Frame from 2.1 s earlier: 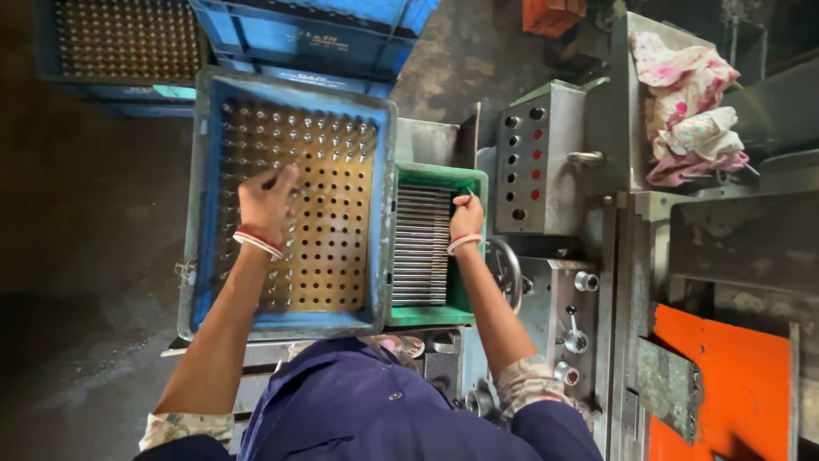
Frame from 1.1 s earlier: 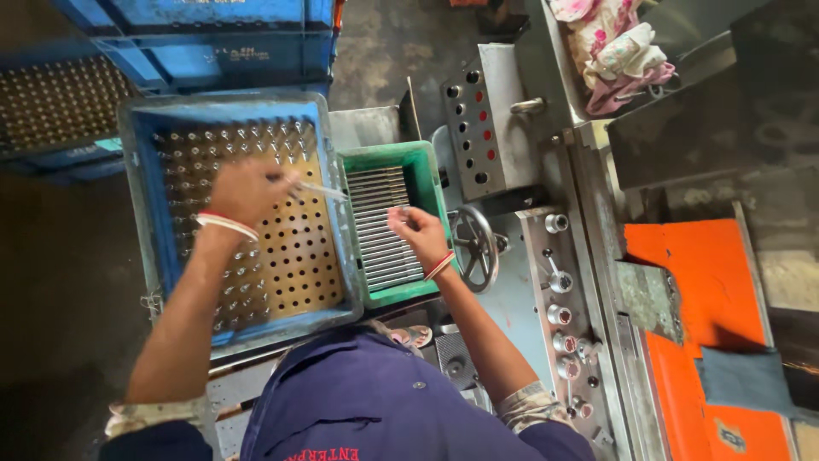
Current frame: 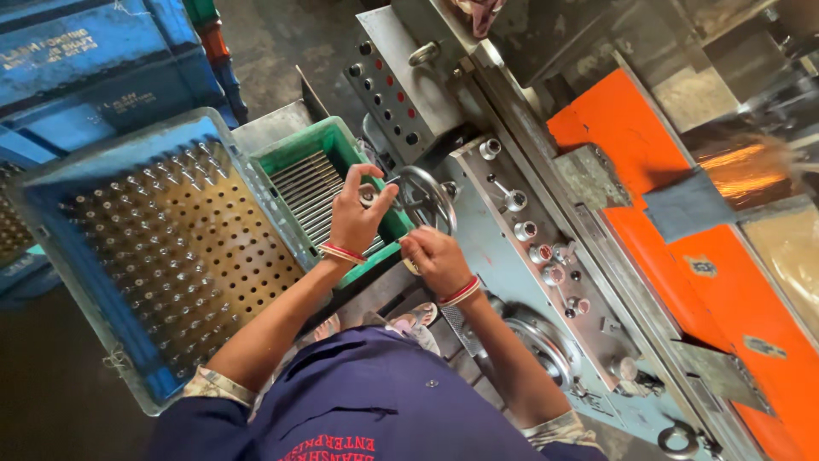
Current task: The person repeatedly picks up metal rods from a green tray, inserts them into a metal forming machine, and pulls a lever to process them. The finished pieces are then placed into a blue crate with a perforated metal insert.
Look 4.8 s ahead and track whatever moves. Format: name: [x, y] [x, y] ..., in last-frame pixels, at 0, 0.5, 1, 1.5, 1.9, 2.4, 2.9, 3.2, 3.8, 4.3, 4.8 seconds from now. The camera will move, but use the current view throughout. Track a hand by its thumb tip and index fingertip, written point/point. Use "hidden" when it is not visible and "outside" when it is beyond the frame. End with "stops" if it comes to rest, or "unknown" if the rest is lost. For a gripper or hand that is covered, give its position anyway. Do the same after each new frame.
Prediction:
steel rod: [388, 218] [382, 232] [383, 236] [351, 200] [521, 140] [755, 148] [687, 193] hidden hidden hidden [742, 192]
small metal driving clamp: [367, 195] [362, 215] [367, 208] [350, 190] [538, 148] outside hidden hidden hidden hidden hidden
small hex key: [389, 227] [394, 237] hidden hidden hidden hidden hidden hidden outside hidden hidden
left hand: [391, 190]/[378, 183] [385, 208]/[382, 230] [399, 199]/[387, 224] [350, 168]/[353, 177] [555, 89]/[554, 96] outside [749, 176]/[740, 177] [740, 191]/[730, 192] [741, 192]/[731, 193] [738, 195]/[730, 197] [809, 139]/[800, 150]
right hand: [401, 243]/[406, 249] [402, 246]/[400, 235] [390, 259]/[408, 285] [492, 268]/[490, 283] [694, 345]/[704, 341] outside outside outside outside outside outside

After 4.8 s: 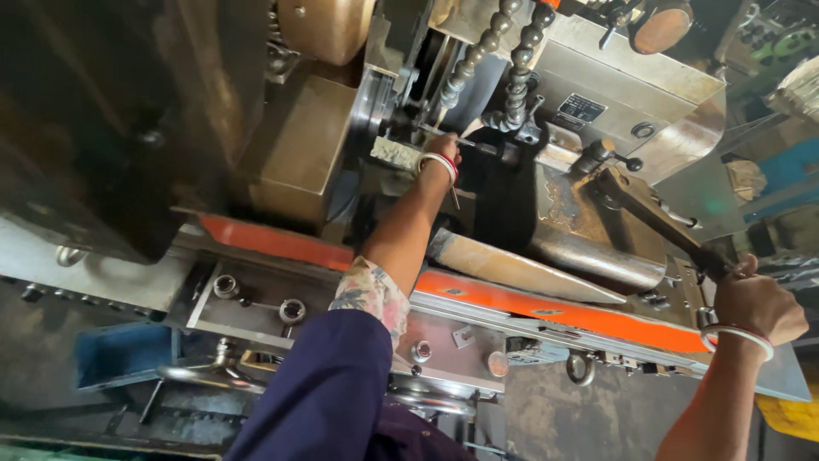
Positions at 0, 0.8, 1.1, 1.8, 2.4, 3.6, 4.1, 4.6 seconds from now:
long dark machine lever: [659, 220] [662, 221] [663, 222] [651, 223] [660, 218] [654, 226] [636, 221] hidden
steel rod: [450, 137] [450, 135] [452, 136] [440, 155] hidden hidden [452, 181] [306, 273]
steel rod: [453, 192] [449, 183] [450, 178] [456, 184] [410, 146] [444, 136] [463, 145] hidden
small metal driving clamp: hidden hidden hidden hidden [390, 147] [407, 125] [415, 135] hidden
small metal driving clamp: [416, 124] [417, 124] [419, 125] [410, 132] hidden [398, 141] [430, 137] [114, 271]
left hand: [461, 118]/[464, 129] [447, 114]/[447, 127] [441, 110]/[449, 123] [423, 110]/[428, 118] [425, 132]/[430, 132] [416, 114]/[419, 110] [449, 132]/[450, 117] [99, 271]/[104, 262]
right hand: [752, 254]/[751, 299] [754, 269]/[754, 305] [753, 267]/[752, 303] [733, 280]/[734, 320] [755, 257]/[744, 287] [729, 277]/[736, 297] [498, 341]/[492, 335] [233, 349]/[225, 306]

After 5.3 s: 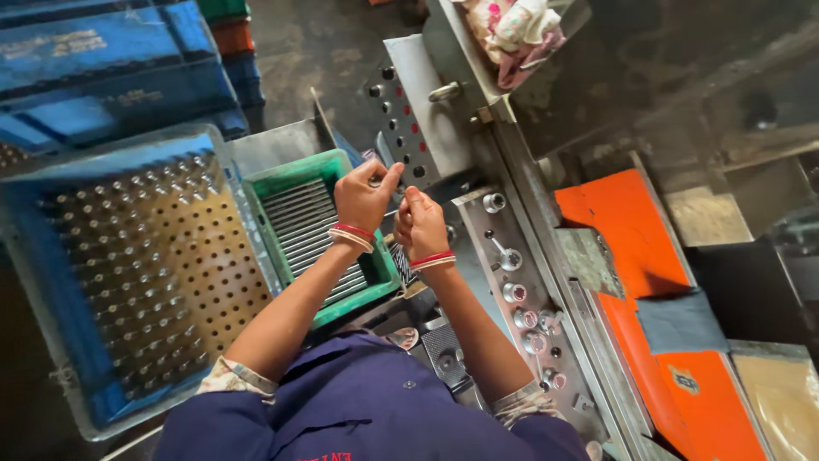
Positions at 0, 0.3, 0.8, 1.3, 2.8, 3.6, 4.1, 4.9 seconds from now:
steel rod: [394, 190] [368, 207] [312, 255] [326, 294] hidden hidden hidden hidden
steel rod: hidden hidden hidden hidden [409, 259] [347, 305] [320, 309] [325, 272]
small metal driving clamp: [376, 181] [360, 199] [255, 182] hidden [381, 232] [397, 252] [384, 258] [322, 235]
small hex key: [403, 191] [371, 210] [331, 246] [332, 283] hidden [416, 276] [389, 277] hidden
left hand: [397, 167]/[385, 183] [372, 187]/[362, 204] [246, 164]/[258, 186] [169, 199]/[163, 200] [379, 211]/[391, 216] [404, 236]/[391, 258] [391, 245]/[381, 265] [322, 210]/[325, 221]
right hand: [414, 188]/[408, 209] [373, 209]/[381, 215] [335, 258]/[338, 254] [335, 289]/[331, 287] [435, 294]/[449, 289] [425, 292]/[426, 283] [394, 292]/[404, 291] [469, 337]/[466, 358]

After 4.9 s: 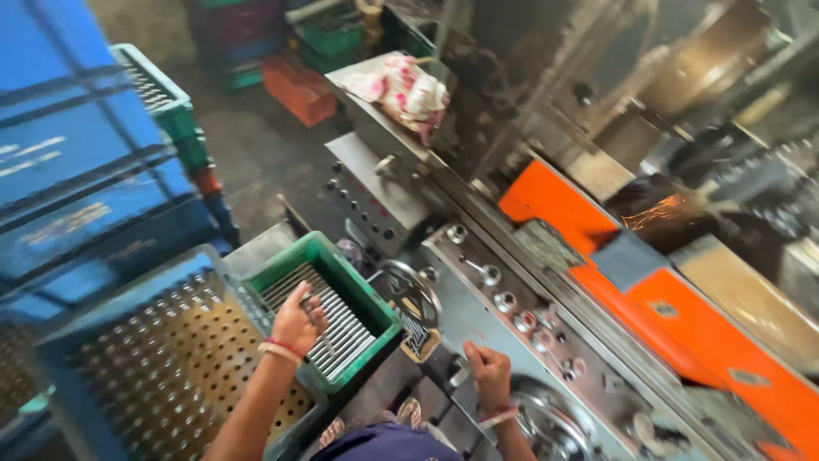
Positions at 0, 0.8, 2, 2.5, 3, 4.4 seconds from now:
steel rod: [322, 336] [574, 214] hidden hidden hidden [670, 248]
small metal driving clamp: [310, 303] [595, 185] hidden hidden hidden hidden
left hand: [304, 281]/[309, 291] [614, 166]/[613, 174] [679, 258]/[676, 260] [672, 262]/[671, 263] [690, 240]/[689, 238] [692, 191]/[694, 203]
right hand: [467, 344]/[473, 366] [818, 415]/outside outside outside outside outside

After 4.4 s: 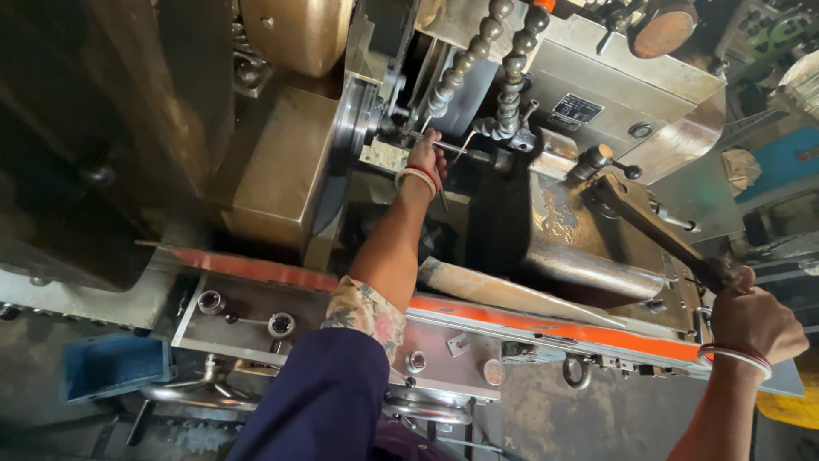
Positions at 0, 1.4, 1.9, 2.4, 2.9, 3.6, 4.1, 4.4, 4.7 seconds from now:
steel rod: [448, 147] [427, 153] [425, 151] [426, 153] [302, 242] [0, 458] outside outside outside
steel rod: [442, 195] [437, 153] [440, 144] [447, 146] hidden hidden hidden hidden hidden
small metal driving clamp: [412, 136] [389, 153] [392, 154] [392, 150] [377, 171] outside outside outside outside
small hex key: hidden hidden hidden hidden hidden [41, 434] outside outside outside
left hand: [433, 119]/[442, 131] [410, 128]/[408, 125] [408, 124]/[411, 120] [409, 126]/[419, 125] [423, 171]/[424, 165] outside/[13, 446] outside outside outside
right hand: [750, 281]/[744, 308] [758, 268]/[753, 293] [739, 286]/[739, 312] [723, 288]/[767, 277] [299, 365]/[288, 345] [48, 431]/[66, 447] outside outside outside

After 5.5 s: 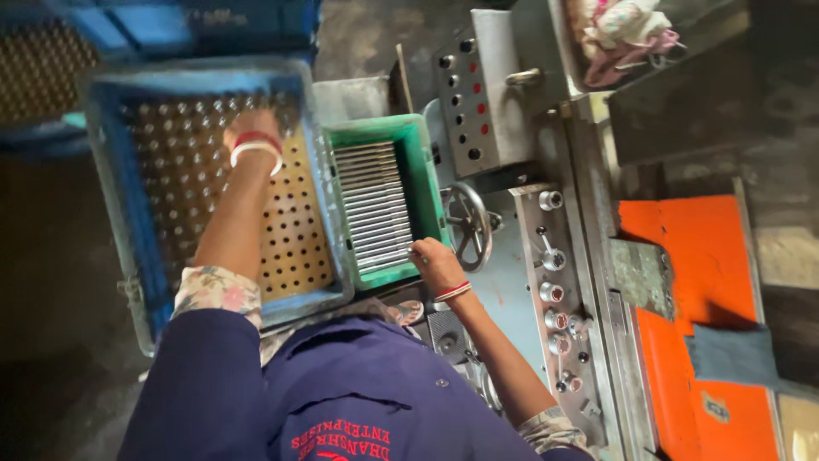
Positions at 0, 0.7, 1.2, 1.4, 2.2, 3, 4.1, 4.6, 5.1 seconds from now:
steel rod: hidden [383, 227] [421, 245] [429, 248] [377, 274] [387, 199] outside [708, 330] hidden
small metal driving clamp: [325, 181] [356, 210] [410, 216] [423, 217] [436, 239] [399, 187] outside [786, 314] hidden
small hex key: [412, 250] hidden hidden hidden [451, 268] [490, 305] outside hidden hidden
left hand: [269, 125]/[267, 128] [367, 205]/[362, 221] [412, 203]/[415, 214] [426, 199]/[429, 209] [452, 233]/[436, 249] [394, 166]/[394, 179] outside [789, 329]/[780, 330] [750, 351]/[742, 347]
right hand: [410, 257]/[412, 250] [403, 244]/[406, 243] [434, 269]/[444, 272] [430, 277]/[443, 274] [458, 284]/[463, 274] [496, 315]/[488, 338] outside outside outside

